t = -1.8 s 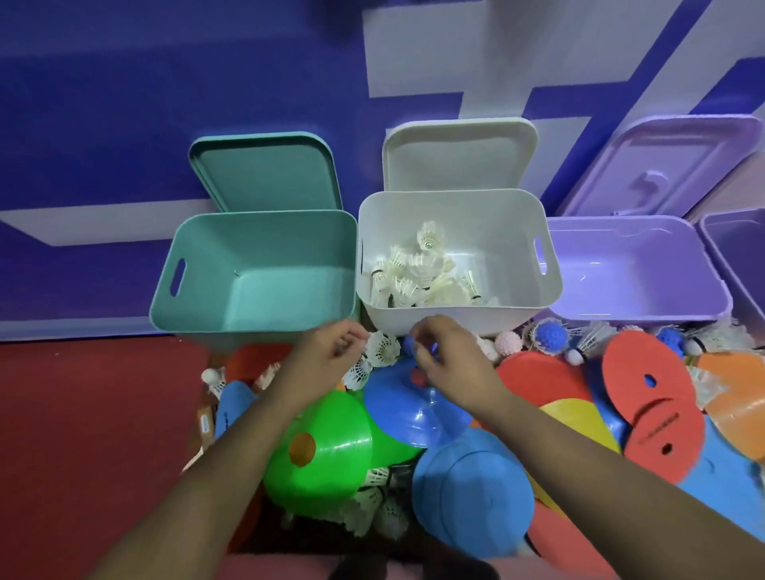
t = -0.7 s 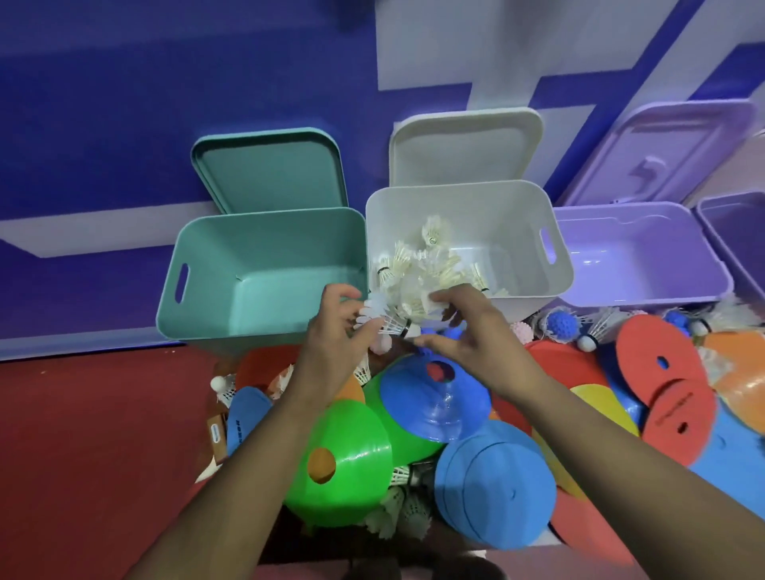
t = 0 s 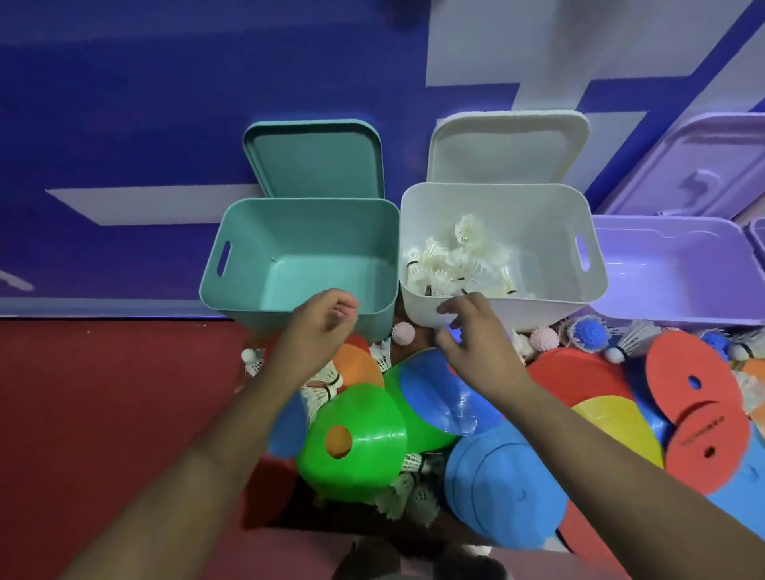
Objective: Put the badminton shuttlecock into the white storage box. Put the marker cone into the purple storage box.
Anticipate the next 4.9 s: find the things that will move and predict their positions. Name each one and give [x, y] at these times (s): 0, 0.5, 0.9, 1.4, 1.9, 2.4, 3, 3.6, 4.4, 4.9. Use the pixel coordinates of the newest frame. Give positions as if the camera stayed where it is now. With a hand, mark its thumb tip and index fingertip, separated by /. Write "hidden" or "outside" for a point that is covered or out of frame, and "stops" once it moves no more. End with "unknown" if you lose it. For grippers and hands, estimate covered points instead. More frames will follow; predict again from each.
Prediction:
blue flat marker disc: [288, 427] [271, 412] [281, 408] stops
small bunch of white shuttlecocks: [323, 380] [288, 371] [293, 355] [243, 365] [209, 353] [230, 346] [454, 242] hidden hidden hidden
white shuttlecock: [252, 360] [252, 360] [252, 360] [253, 359] [203, 357] [292, 347] [451, 236] hidden hidden hidden
blue marker cone: [446, 392] [446, 392] [446, 392] [446, 392] [446, 392] [446, 392] [446, 392] [464, 392] [579, 417] [603, 438]
yellow marker cone: [619, 428] [619, 428] [619, 428] [619, 428] [619, 428] [619, 428] [619, 428] [619, 428] [613, 461] [633, 498]
left hand: [351, 316]/[358, 309] [260, 401]/[257, 375] [291, 404]/[278, 375] [247, 365]/[258, 347] [189, 359]/[190, 356] [280, 361]/[281, 351] [439, 241]/[429, 223] [457, 419]/[467, 373] [562, 423]/[561, 400] [598, 452]/[586, 404]
right hand: [442, 331]/[440, 313] [313, 399]/[312, 361] [331, 371]/[330, 359] [289, 382]/[289, 370] [272, 354]/[278, 365] [295, 342]/[297, 348] [472, 241]/[512, 234] [531, 451]/[542, 445] [659, 485]/[665, 499] [669, 477]/[658, 474]

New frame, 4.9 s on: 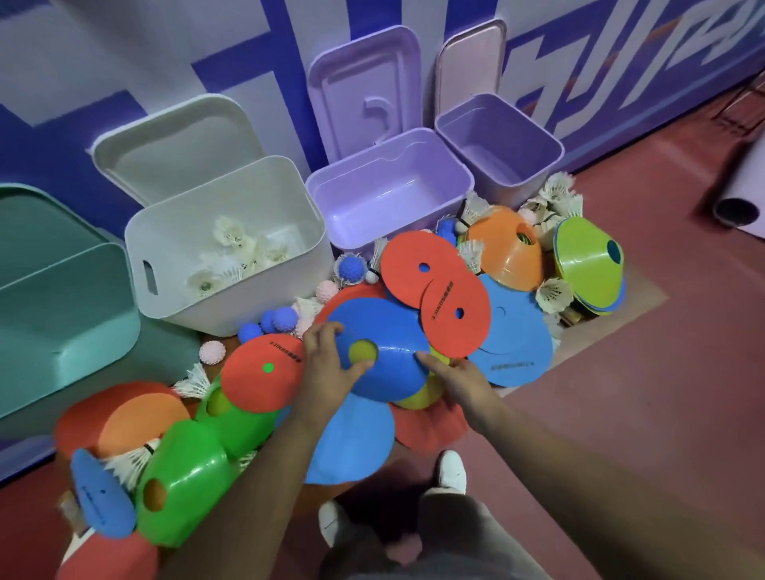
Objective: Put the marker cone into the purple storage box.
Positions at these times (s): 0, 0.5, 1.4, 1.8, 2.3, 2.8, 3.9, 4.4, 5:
blue marker cone: [379, 349] [365, 311] [349, 278] [326, 263] [321, 241] [348, 186] [377, 211] [378, 210] [373, 215]
yellow marker cone: [428, 380] [410, 348] [373, 281] [347, 264] [340, 246] [369, 176] hidden hidden hidden
red flat marker disc: [455, 312] [455, 312] [443, 319] [438, 275] [415, 269] [421, 171] [415, 183] stops
red flat marker disc: [422, 267] [422, 267] [422, 267] [422, 267] [376, 249] [389, 167] hidden hidden hidden
left hand: [369, 364]/[347, 331] [346, 337]/[323, 317] [375, 291]/[348, 264] [349, 262]/[324, 243] [340, 236]/[319, 222] [377, 165]/[346, 162] [391, 229]/[376, 198] [372, 212]/[363, 192] [430, 273]/[422, 266]
right hand: [416, 353]/[422, 354] [378, 326]/[375, 304] [446, 310]/[472, 288] [436, 247]/[450, 245] [419, 239]/[430, 232] [437, 136]/[446, 143] [393, 187]/[400, 196] [395, 191]/[396, 180] [470, 252]/[472, 258]

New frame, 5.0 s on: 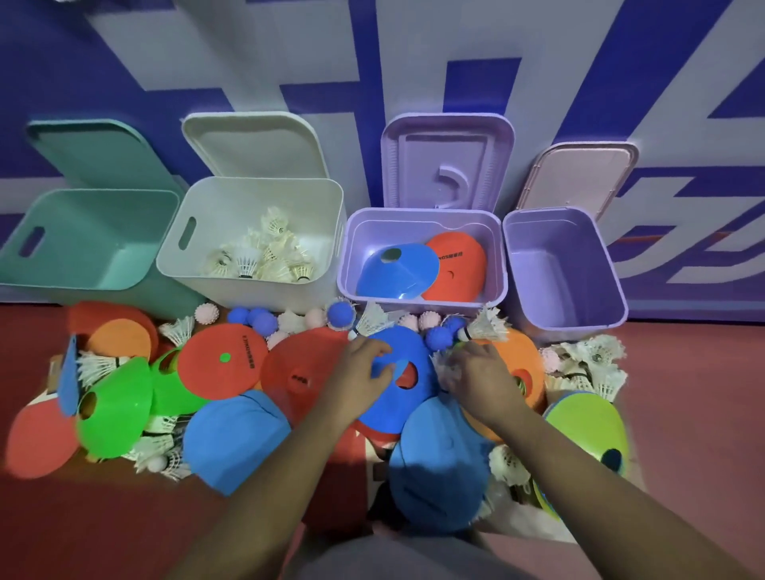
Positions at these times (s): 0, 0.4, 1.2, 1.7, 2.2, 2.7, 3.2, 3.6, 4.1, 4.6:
white shuttlecock: [445, 368] [463, 341] [453, 388] [443, 367] [380, 344] [377, 329] [326, 333] [256, 337] [235, 309] [205, 270]
white shuttlecock: [509, 464] [509, 464] [503, 457] [483, 373] [400, 334] [397, 321] [346, 323] [270, 327] [243, 300] [202, 265]
white shuttlecock: [485, 325] [485, 325] [485, 325] [485, 325] [493, 323] [475, 300] [372, 317] [297, 318] [280, 298] [251, 262]
white shuttlecock: [372, 321] [372, 321] [372, 321] [372, 321] [372, 321] [369, 319] [366, 318] [364, 317] [332, 304] [237, 266]
left hand: [389, 368]/[388, 355] [462, 373]/[457, 348] [439, 395]/[437, 393] [443, 400]/[443, 376] [395, 359]/[395, 335] [395, 344]/[392, 325] [345, 346]/[335, 318] [271, 349]/[266, 325] [239, 319]/[239, 299] [204, 288]/[206, 256]
right hand: [444, 370]/[448, 375] [476, 349]/[488, 360] [519, 454]/[518, 451] [490, 375]/[490, 371] [443, 315]/[436, 323] [486, 309]/[494, 323] [389, 301]/[392, 322] [367, 325]/[377, 314] [336, 289]/[345, 295] [230, 247]/[234, 256]

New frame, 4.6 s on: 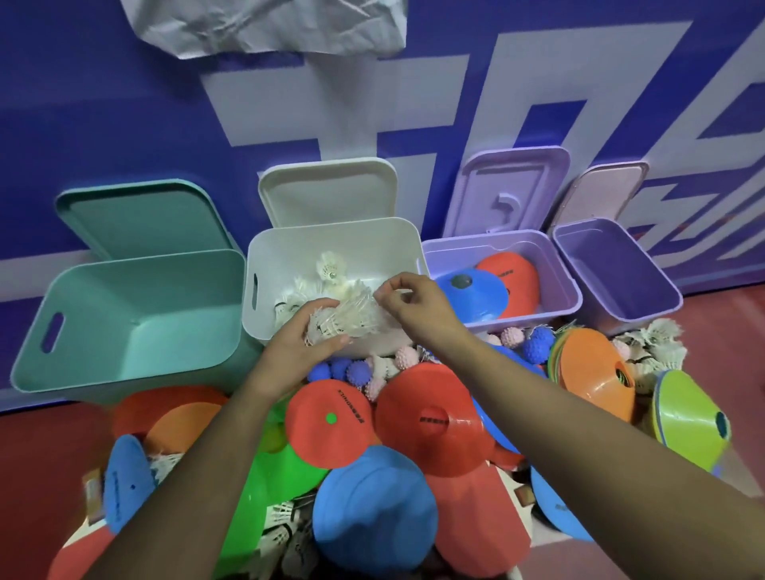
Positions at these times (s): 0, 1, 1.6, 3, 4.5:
red marker cone: [433, 419] [433, 419] [432, 413] [512, 406] [515, 399]
left hand: [349, 341]/[343, 306] [380, 410]/[375, 403] [421, 401]/[383, 377] [499, 380]/[474, 388] [500, 363]/[496, 362]
right hand: [376, 292]/[382, 301] [439, 394]/[450, 380] [485, 410]/[512, 383] [546, 394]/[543, 380] [575, 385]/[580, 385]

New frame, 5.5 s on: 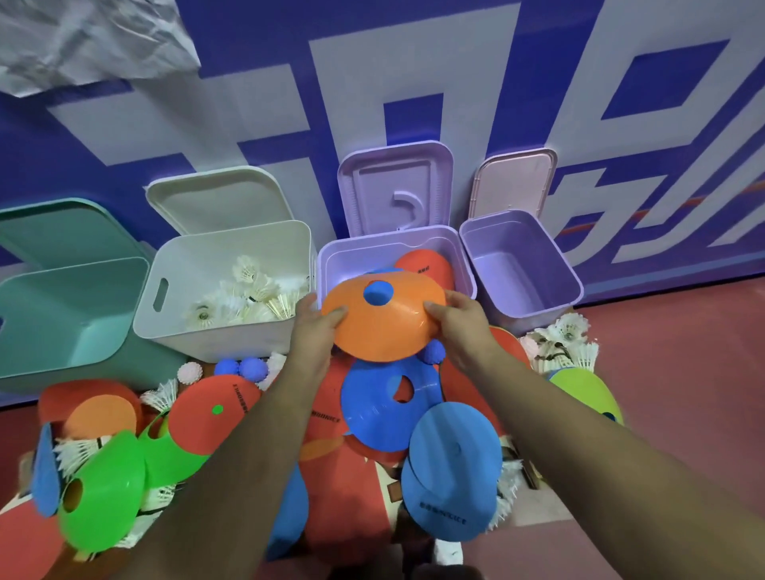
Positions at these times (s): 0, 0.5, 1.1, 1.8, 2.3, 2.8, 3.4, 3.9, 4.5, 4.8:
orange marker cone: [384, 315] [373, 268] [357, 281] stops
blue marker cone: [391, 399] [391, 399] [382, 396] [365, 377] [370, 339] [391, 334] [381, 277] [355, 273] [325, 265] [325, 265]
red and blue flat marker discs: [327, 401] [327, 401] [327, 401] [327, 401] [327, 401] [313, 392] [305, 322] [269, 298] [278, 295] [284, 297]
blue flat marker disc: hidden [363, 346] [363, 346] [363, 346] [363, 346] [363, 346] [352, 344] [357, 336] [369, 303] [350, 273]
left hand: [344, 308]/[323, 295] [358, 286]/[342, 272] [350, 385]/[341, 374] [344, 362]/[349, 351] [342, 339]/[354, 326] [335, 439]/[325, 383] [276, 333]/[282, 327] [248, 313]/[249, 303] [263, 304]/[250, 284] [270, 304]/[250, 275]
right hand: [425, 305]/[427, 297] [409, 276]/[423, 271] [392, 373]/[403, 380] [387, 361]/[387, 356] [404, 331]/[400, 340] [424, 330]/[412, 324] [430, 283]/[420, 275] [402, 278]/[423, 276] [386, 286]/[391, 290] [372, 264]/[369, 265]

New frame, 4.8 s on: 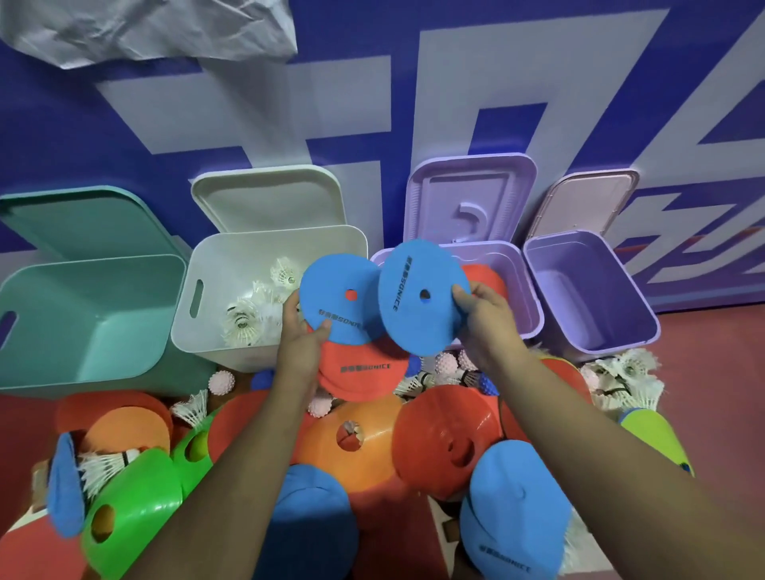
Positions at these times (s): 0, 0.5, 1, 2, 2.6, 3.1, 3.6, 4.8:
red and blue flat marker discs: [353, 321] [388, 351] [395, 370] [529, 280] [474, 293] [476, 290] [483, 300] [483, 300]
blue flat marker disc: [423, 297] [396, 331] [394, 383] [517, 293] [472, 310] [472, 302] [479, 307] [479, 307]
red marker cone: [552, 392] [552, 392] [552, 392] [552, 392] [552, 392] [552, 392] [552, 392] [598, 391]
left hand: [332, 325]/[310, 291] [353, 325]/[352, 308] [379, 381]/[372, 359] [465, 337]/[466, 292] [458, 337]/[447, 296] [456, 318]/[443, 295] [446, 414]/[428, 396] [570, 377]/[557, 357]
right hand: [451, 290]/[450, 292] [417, 349]/[422, 323] [424, 394]/[415, 360] [539, 295]/[546, 276] [498, 320]/[500, 302] [489, 300]/[492, 296] [481, 427]/[485, 392] [678, 399]/[673, 392]

